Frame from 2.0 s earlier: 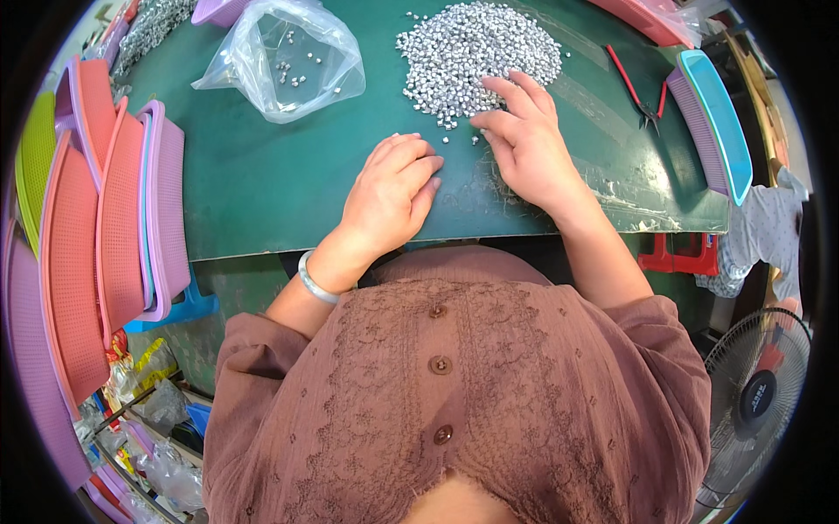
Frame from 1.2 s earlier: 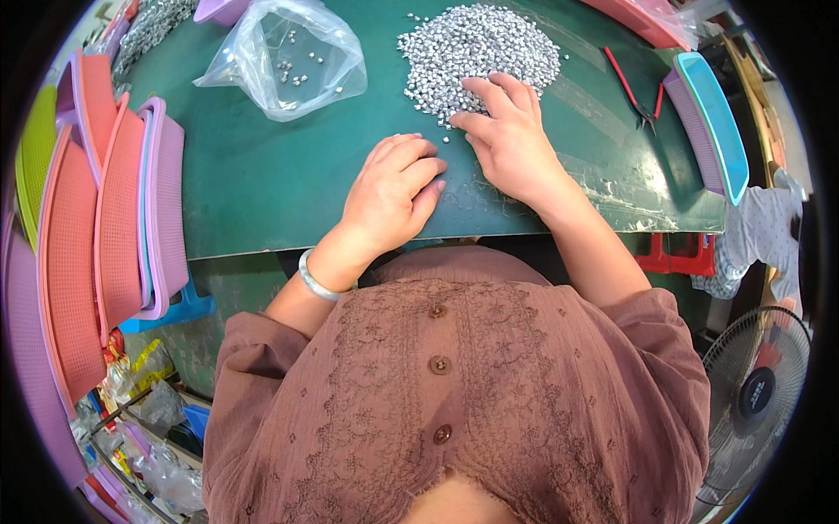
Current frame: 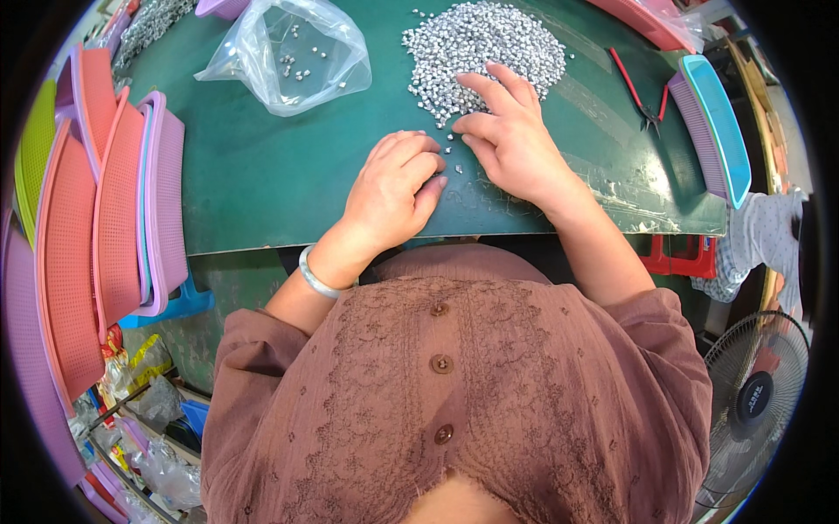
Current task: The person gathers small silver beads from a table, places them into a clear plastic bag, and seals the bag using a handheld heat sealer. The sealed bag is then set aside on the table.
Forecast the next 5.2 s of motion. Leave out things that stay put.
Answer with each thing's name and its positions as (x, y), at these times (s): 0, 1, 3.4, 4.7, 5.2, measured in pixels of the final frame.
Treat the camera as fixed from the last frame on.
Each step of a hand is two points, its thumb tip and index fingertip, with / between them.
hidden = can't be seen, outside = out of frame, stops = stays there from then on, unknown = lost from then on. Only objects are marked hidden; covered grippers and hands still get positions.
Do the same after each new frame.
small silver bead: hidden (491, 114) (513, 111) (513, 110) (512, 79)
right hand: (473, 137)/(460, 128) (503, 118)/(492, 109) (526, 114)/(514, 101) (519, 112)/(518, 103) (528, 82)/(530, 72)

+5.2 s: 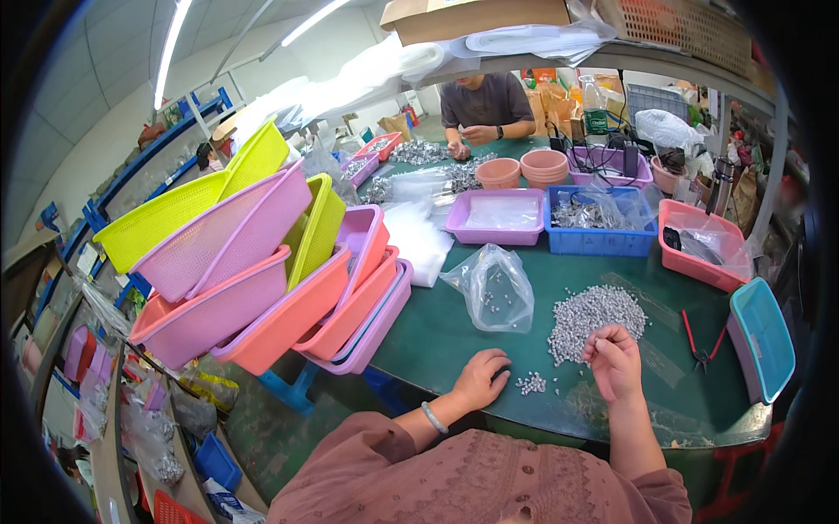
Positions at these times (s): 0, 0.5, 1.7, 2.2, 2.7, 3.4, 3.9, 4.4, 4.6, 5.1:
small silver bead: (594, 339) (598, 324) (592, 334) (594, 335) (595, 335) (592, 334) (592, 344) (586, 345) (571, 349) hidden
left hand: (506, 373)/(507, 362) (503, 372)/(505, 363) (503, 372)/(505, 362) (503, 372)/(505, 362) (504, 373)/(505, 362) (505, 373)/(507, 364) (507, 370)/(508, 363) (502, 375)/(506, 365) (502, 376)/(506, 366) (495, 395)/(505, 378)
right hand: (601, 341)/(603, 336) (605, 328)/(604, 317) (599, 337)/(599, 325) (600, 339)/(600, 324) (603, 339)/(597, 327) (597, 339)/(598, 329) (599, 347)/(598, 341) (590, 345)/(588, 339) (575, 351)/(572, 349) (619, 402)/(619, 394)

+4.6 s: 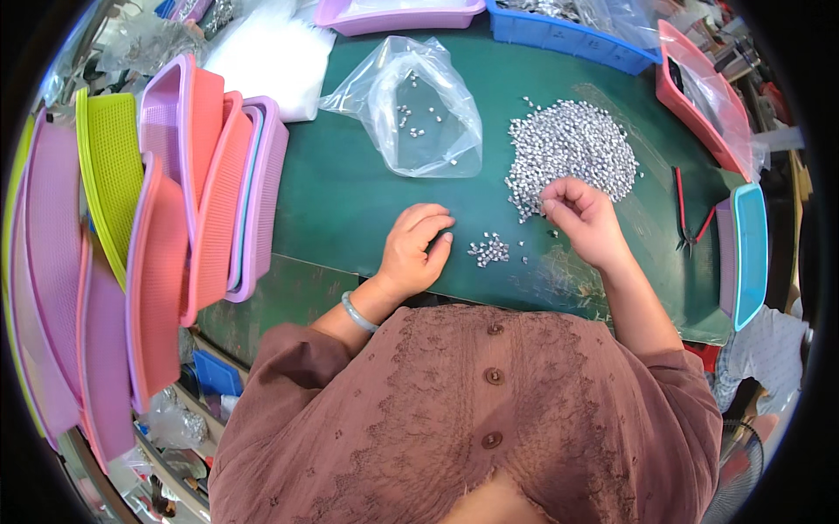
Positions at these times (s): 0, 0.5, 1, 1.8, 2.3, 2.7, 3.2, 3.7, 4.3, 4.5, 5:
stack of whitish plastic bags: (269, 59) (269, 59) (269, 59) (269, 59) (269, 59) (269, 59) (255, 75) (257, 80) (242, 74) (253, 81) (266, 62)
left hand: (446, 235)/(450, 222) (441, 259)/(450, 236) (332, 202)/(324, 194) (313, 114)/(323, 126) (323, 117)/(329, 123) (321, 118)/(328, 120) (319, 111)/(326, 118) (321, 111)/(328, 117) (322, 111)/(329, 117) stops
right hand: (548, 205)/(543, 199) (596, 266)/(597, 257) (543, 100)/(550, 96) (308, 2)/(318, 6) outside outside (276, 39)/(303, 34) (275, 45)/(290, 45) (251, 56)/(259, 50) (273, 53)/(281, 44) (297, 27)/(297, 27)

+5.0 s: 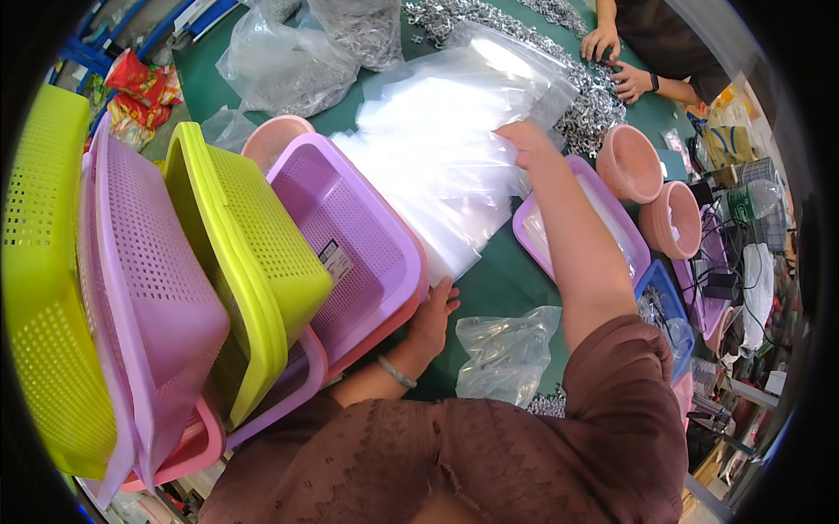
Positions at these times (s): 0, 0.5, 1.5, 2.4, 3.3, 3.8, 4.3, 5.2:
stack of whitish plastic bags: (439, 151) (460, 165) (554, 247) (567, 335) (526, 341) (540, 396) (531, 384) (508, 420)
left hand: (445, 282)/(443, 276) (460, 277)/(473, 284) (503, 293)/(516, 283) (520, 404)/(549, 340) (494, 379)/(522, 362) (517, 425)/(546, 383) (501, 431)/(532, 394) (494, 462)/(516, 424)
right hand: (489, 134)/(487, 127) (507, 152)/(508, 140) (599, 290)/(610, 261) (558, 413)/(580, 403) (484, 473)/(490, 458) (579, 450)/(617, 397) (673, 375)/(683, 366) (562, 472)/(633, 437)

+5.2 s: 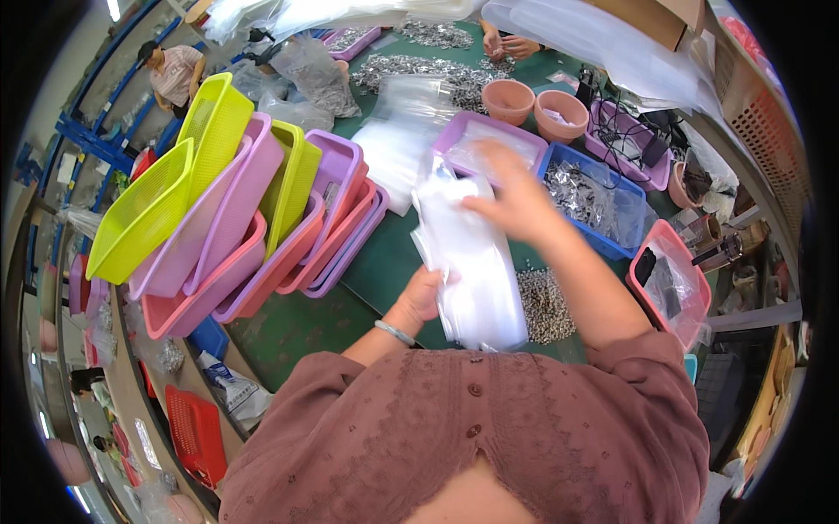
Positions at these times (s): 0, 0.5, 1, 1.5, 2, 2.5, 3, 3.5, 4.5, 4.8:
stack of whitish plastic bags: (469, 262) (495, 240) (459, 230) (487, 228) (514, 190) (518, 202) hidden hidden (538, 231) (565, 266)
left hand: (457, 275)/(470, 253) (469, 230)/(486, 222) (401, 211)/(451, 214) (473, 221)/(487, 225) (485, 151)/(511, 165) (522, 201)/(523, 184) outside outside unknown
right hand: (463, 202)/(475, 147) (507, 261)/(508, 235) (484, 267)/(488, 233) (491, 261)/(492, 236) (521, 214)/(518, 193) (520, 215)/(511, 203) unknown

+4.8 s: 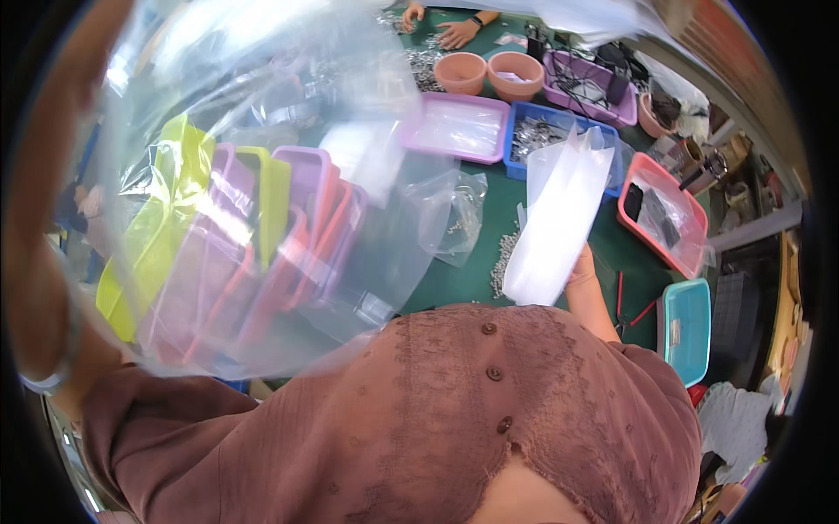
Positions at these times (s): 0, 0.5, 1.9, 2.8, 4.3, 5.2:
stack of whitish plastic bags: (557, 220) (628, 276) (490, 236) (476, 147) (501, 148) (501, 148)
large clear plastic bag: hidden (486, 222) (463, 138) (478, 134) (527, 174) (527, 174)
right hand: (568, 234)/(549, 213) (638, 240)/(620, 219) (512, 257)/(494, 233) (500, 152)/(498, 149) (425, 77)/(430, 70) (420, 104)/(418, 102)

